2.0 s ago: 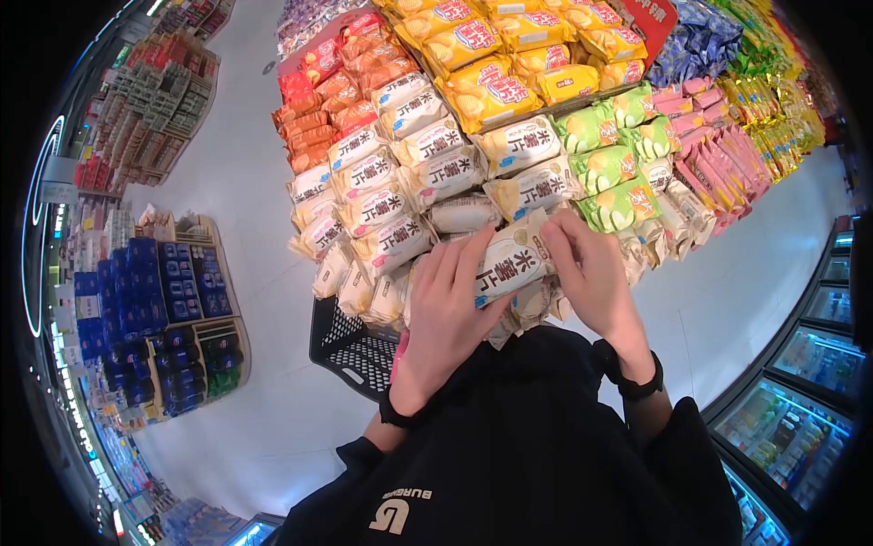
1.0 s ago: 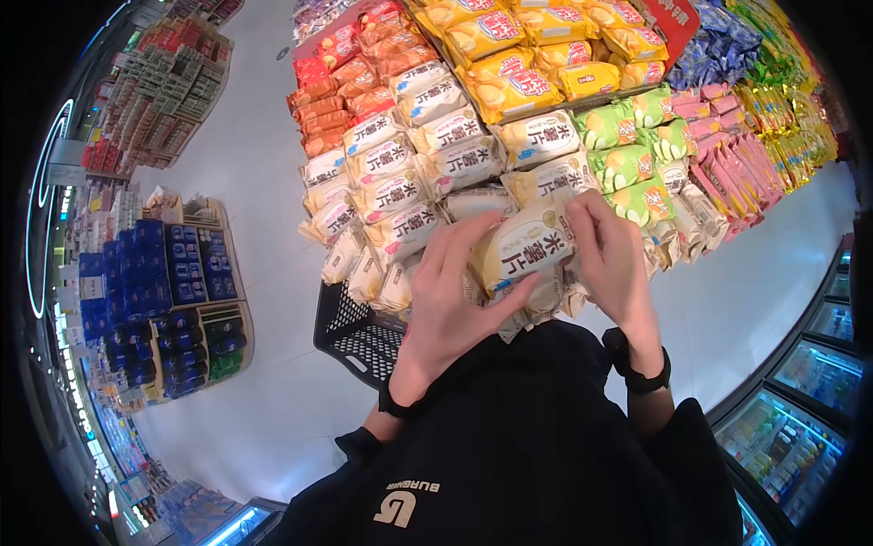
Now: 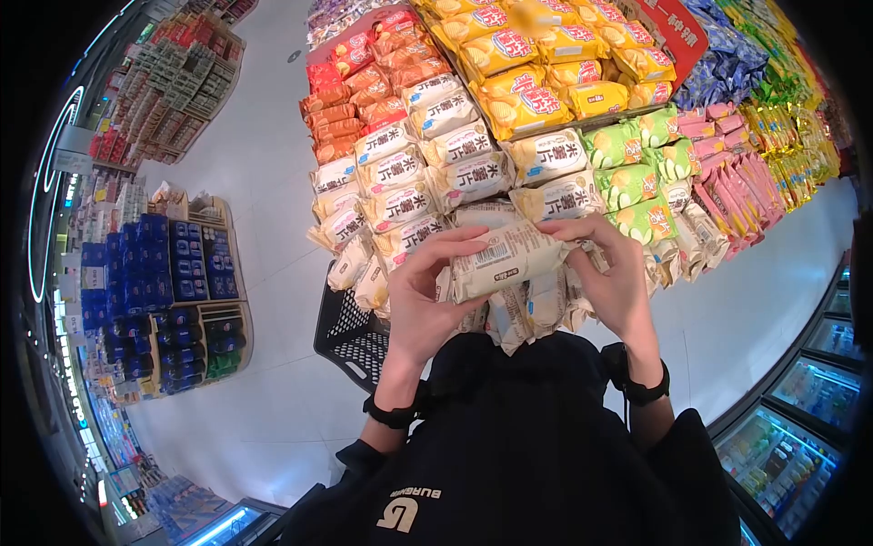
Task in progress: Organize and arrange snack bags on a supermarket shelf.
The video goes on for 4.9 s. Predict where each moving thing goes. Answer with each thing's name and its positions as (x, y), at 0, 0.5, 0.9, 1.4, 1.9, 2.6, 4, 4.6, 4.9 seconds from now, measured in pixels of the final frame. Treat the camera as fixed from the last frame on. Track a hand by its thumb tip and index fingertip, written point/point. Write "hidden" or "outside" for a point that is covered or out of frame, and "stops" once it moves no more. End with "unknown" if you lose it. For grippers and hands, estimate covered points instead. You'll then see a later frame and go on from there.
white rice chip bag: (507, 259) (516, 269) (510, 267) (565, 236) (447, 231) (399, 234) (307, 225) (318, 217) (320, 215)
black shopping basket with pink handle: (362, 336) (362, 336) (362, 336) (353, 321) (325, 308) (314, 262) (250, 217) stops
left hand: (494, 298)/(482, 244) (527, 304)/(505, 255) (531, 313)/(505, 262) (404, 371)/(385, 362) (367, 345)/(362, 324) (334, 321)/(335, 306) (292, 234)/(302, 205) (299, 222)/(313, 203) (302, 224)/(318, 204)
right hand: (566, 242)/(555, 229) (562, 228)/(562, 197) (518, 289)/(530, 207) (556, 260)/(588, 182) (437, 256)/(474, 186) (384, 255)/(433, 197) (283, 236)/(328, 197) (349, 207)/(354, 215) (354, 202)/(361, 213)

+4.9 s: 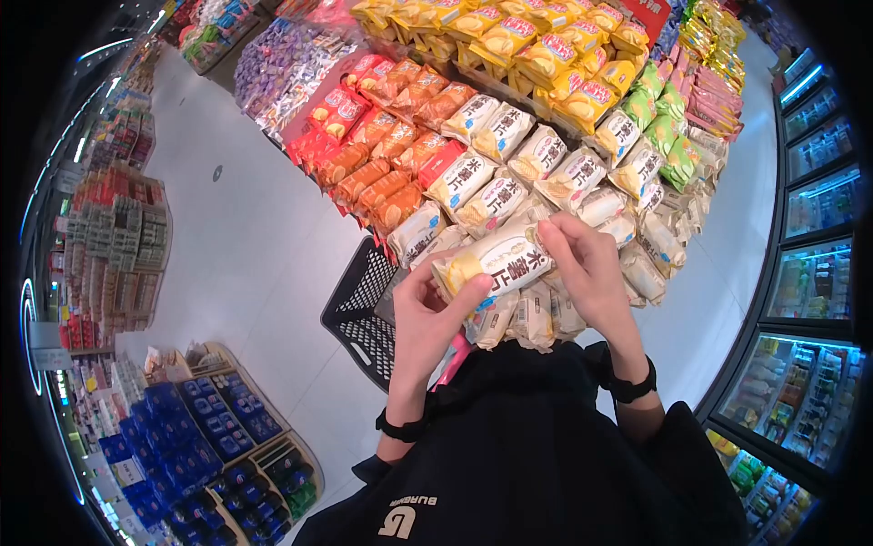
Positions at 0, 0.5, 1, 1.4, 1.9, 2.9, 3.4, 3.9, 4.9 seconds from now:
white rice chip bag: (495, 263) (486, 260) (490, 263) (486, 266) (485, 265) (497, 275) (499, 277) (499, 281) (480, 275)
left hand: (487, 281)/(475, 255) (492, 292)/(467, 241) (488, 273)/(473, 250) (466, 273)/(463, 269) (501, 280)/(480, 247) (500, 302)/(465, 250) (501, 308)/(469, 257) (504, 312)/(472, 266) (463, 281)/(437, 247)
right hand: (545, 227)/(540, 240) (544, 237)/(531, 230) (543, 239)/(544, 212) (515, 275)/(507, 217) (518, 264)/(503, 213) (505, 306)/(521, 249) (509, 300)/(520, 244) (513, 300)/(517, 247) (500, 305)/(502, 246)

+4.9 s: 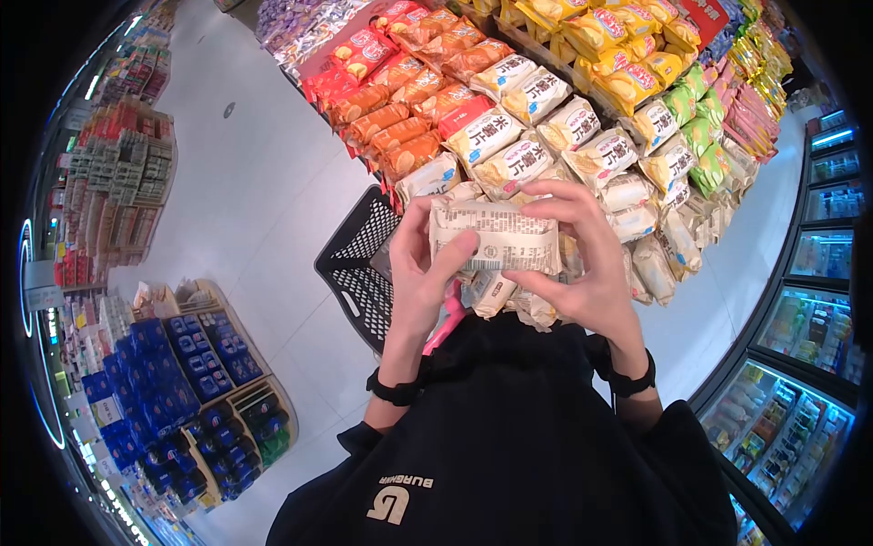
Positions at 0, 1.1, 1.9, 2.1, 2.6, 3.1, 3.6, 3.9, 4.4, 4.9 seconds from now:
white rice chip bag: (495, 238) (489, 261) (505, 273) (507, 277) (533, 297) (539, 274) (554, 262) (569, 260) (558, 244) (589, 221)
left hand: (476, 240)/(451, 199) (498, 297)/(447, 222) (506, 302)/(467, 244) (505, 300)/(473, 253) (473, 293)/(515, 284) (465, 283)/(517, 265) (485, 276)/(502, 233) (502, 270)/(520, 227) (494, 253)/(511, 217) (530, 249)/(551, 271)
right hand: (512, 273)/(526, 209) (521, 285)/(524, 208) (537, 283)/(522, 226) (540, 281)/(520, 231) (583, 244)/(543, 254) (596, 245)/(592, 261) (608, 228)/(604, 232) (622, 223)/(615, 223) (621, 230)/(616, 242) (644, 214)/(633, 237)

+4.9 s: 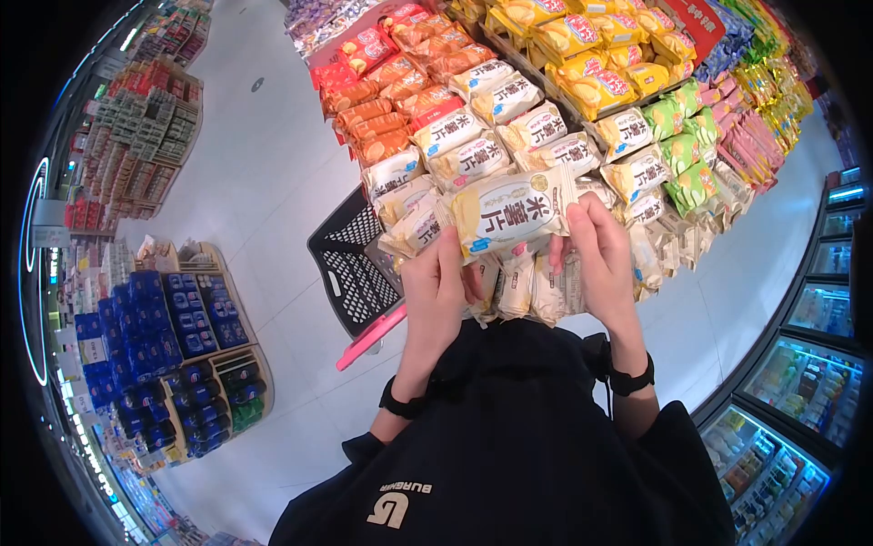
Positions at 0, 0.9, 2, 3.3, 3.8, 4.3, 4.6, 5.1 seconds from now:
white rice chip bag: (511, 213) (513, 231) (540, 262) (585, 263) (588, 255) (605, 269) (617, 274) (620, 279)
left hand: (447, 232)/(477, 260) (515, 267)/(491, 212) (526, 279)/(531, 248) (574, 284)/(564, 229) (575, 247)/(562, 214) (585, 295)/(592, 237) (595, 294)/(603, 238) (604, 275)/(612, 245)
right hand: (570, 209)/(559, 234) (546, 260)/(560, 205) (569, 282)/(570, 238) (583, 299)/(607, 251) (587, 292)/(625, 236) (614, 278)/(634, 241) (642, 276)/(641, 251) (658, 276)/(631, 260)

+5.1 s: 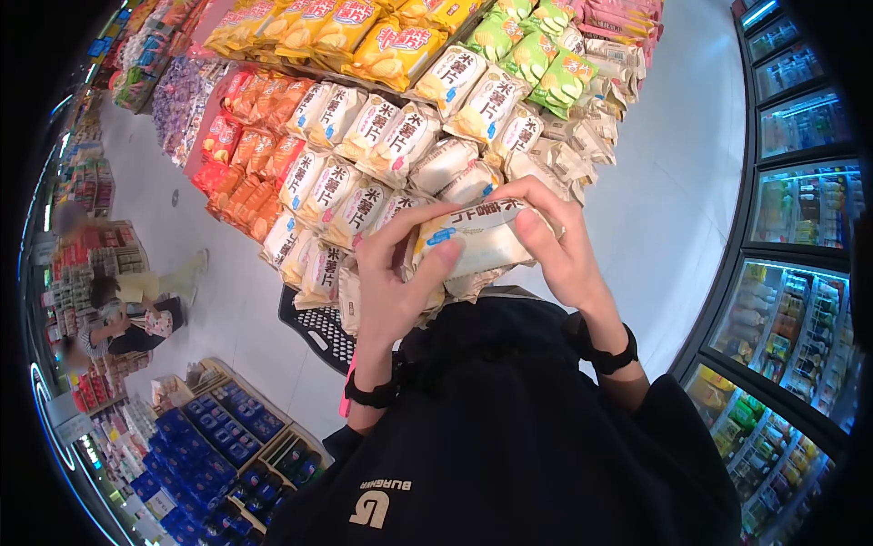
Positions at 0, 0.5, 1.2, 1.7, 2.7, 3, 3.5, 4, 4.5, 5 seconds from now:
white rice chip bag: (480, 238) (466, 240) (452, 247) (405, 262) (268, 169) (272, 162) (270, 166) (276, 167) stops
left hand: (457, 245)/(455, 208) (436, 237)/(443, 208) (441, 276)/(435, 241) (406, 283)/(376, 245) (270, 187)/(254, 168) (279, 180)/(264, 168) (241, 179)/(236, 172) (254, 182)/(248, 168) (257, 193)/(246, 177) (257, 193)/(245, 173)
right hand: (515, 214)/(494, 207) (495, 211)/(482, 208) (476, 268)/(467, 214) (441, 272)/(397, 229) (291, 158)/(269, 150) (278, 143)/(266, 136) (284, 127)/(288, 123) (291, 132)/(294, 126) (293, 130)/(294, 132) (284, 129)/(292, 124)

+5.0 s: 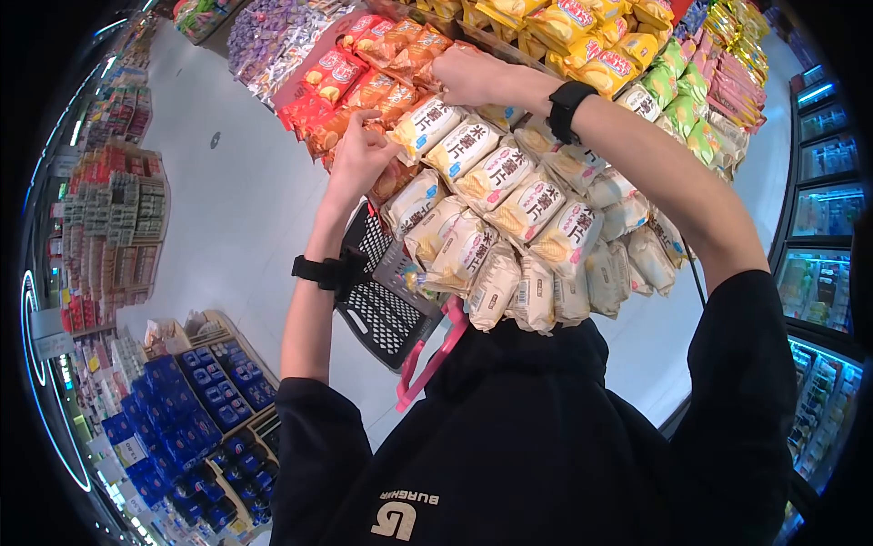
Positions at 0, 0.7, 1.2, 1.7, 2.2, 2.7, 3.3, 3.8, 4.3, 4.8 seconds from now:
left hand: (394, 144)/(379, 118) (383, 134)/(371, 118) (386, 142)/(382, 111) (378, 143)/(371, 122) (390, 149)/(369, 128) (392, 157)/(377, 128) (410, 153)/(394, 131) (426, 143)/(407, 116) (427, 143)/(412, 117) (434, 143)/(428, 114)
right hand: (444, 87)/(454, 86) (463, 96)/(456, 88) (455, 91)/(459, 91) (450, 91)/(462, 99) (459, 106)/(473, 110) (462, 110)/(472, 107) (443, 129)/(418, 109) (453, 125)/(423, 104) (452, 118)/(427, 101) (453, 118)/(432, 106)

